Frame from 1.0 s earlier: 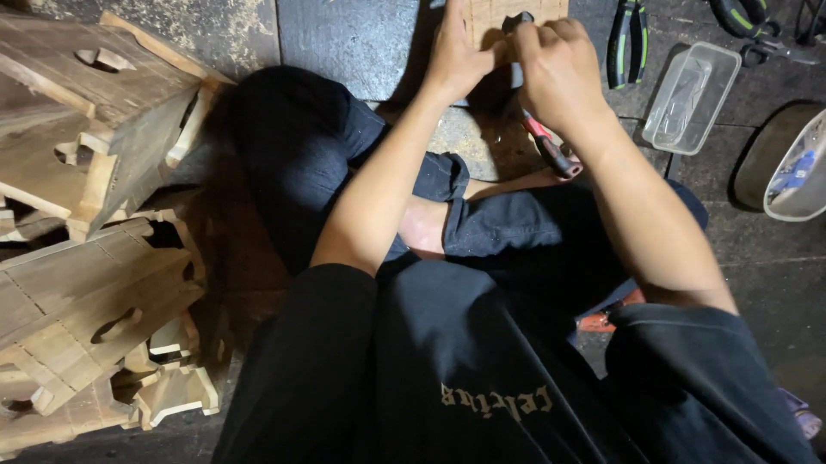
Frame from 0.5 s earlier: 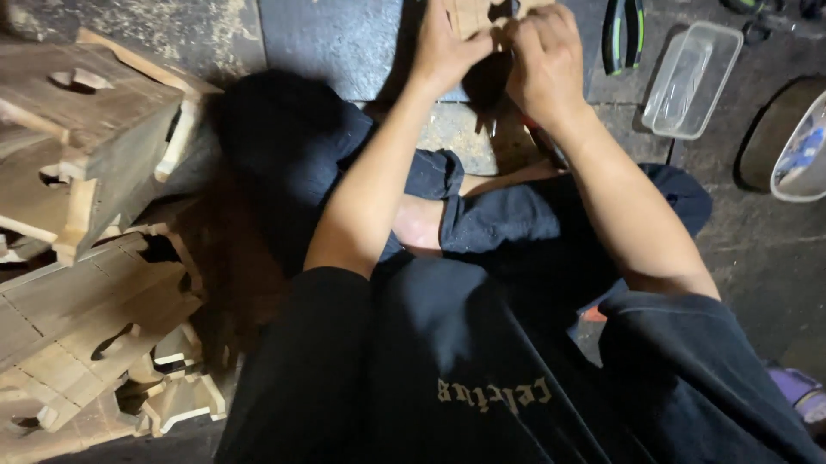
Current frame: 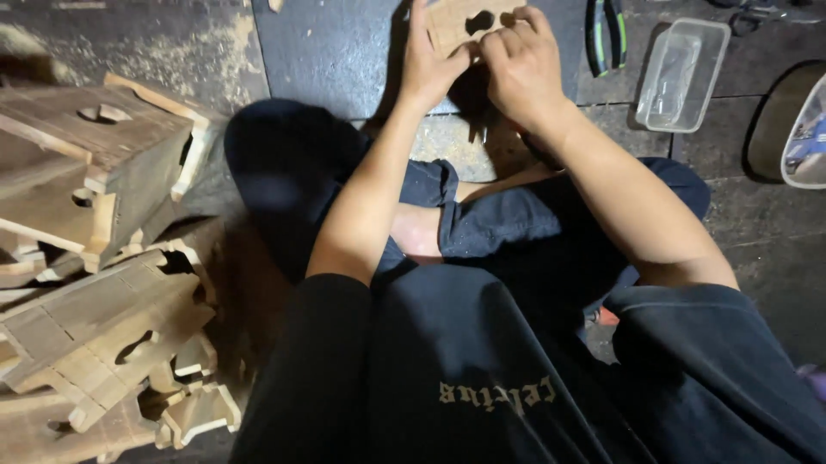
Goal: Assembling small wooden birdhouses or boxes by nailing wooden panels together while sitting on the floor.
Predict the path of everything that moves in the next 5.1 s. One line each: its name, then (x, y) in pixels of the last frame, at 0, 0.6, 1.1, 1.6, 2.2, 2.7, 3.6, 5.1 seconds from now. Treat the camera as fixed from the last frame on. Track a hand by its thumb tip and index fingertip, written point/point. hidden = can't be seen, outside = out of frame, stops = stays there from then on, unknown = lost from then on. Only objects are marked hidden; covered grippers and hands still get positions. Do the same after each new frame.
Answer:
red-handled claw hammer: (515, 125) (517, 118) (543, 87) (526, 79) (527, 84) (516, 85) (575, 48) (521, 80)
partly assembled wooden box: (475, 26) (480, 29) (477, 22) (473, 18) (476, 18) (475, 21) (463, 10) outside
left hand: (469, 52)/outside (467, 58)/outside (474, 53)/outside (472, 52)/outside (466, 48)/outside (467, 46)/outside (447, 34)/outside (406, 9)/outside
right hand: (483, 46)/(489, 43) (541, 155)/(543, 127) (536, 123)/(549, 78) (529, 120)/(542, 81) (528, 126)/(541, 95) (521, 123)/(534, 91) (563, 93)/(584, 69) outside

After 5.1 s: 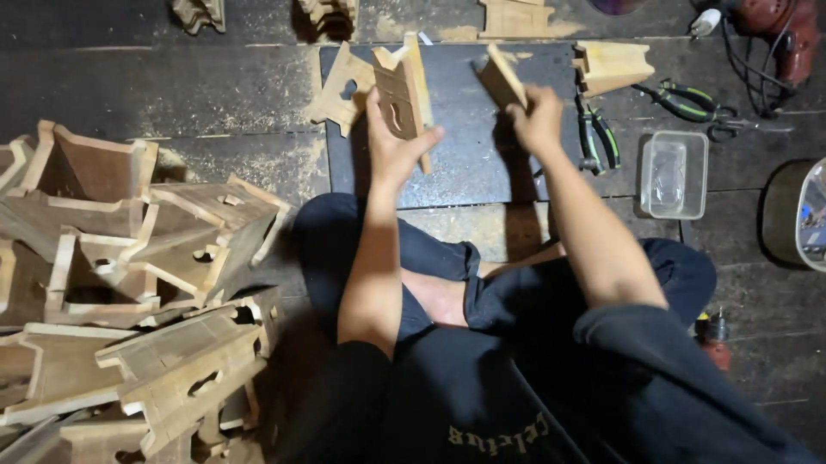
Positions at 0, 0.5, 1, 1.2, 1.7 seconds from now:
partly assembled wooden box: (405, 98) (472, 147) (483, 160) (479, 160) (473, 155)
wooden panel with keyhole cutout: (503, 80) (510, 131) (520, 147) (514, 147) (510, 137)
left hand: (438, 133)/(379, 86) (470, 163)/(486, 98) (469, 172)/(462, 113) (458, 168)/(445, 148) (443, 157)/(437, 143)
right hand: (516, 113)/(523, 94) (498, 171)/(520, 128) (508, 168)/(516, 152) (513, 166)/(513, 153) (517, 161)/(514, 144)

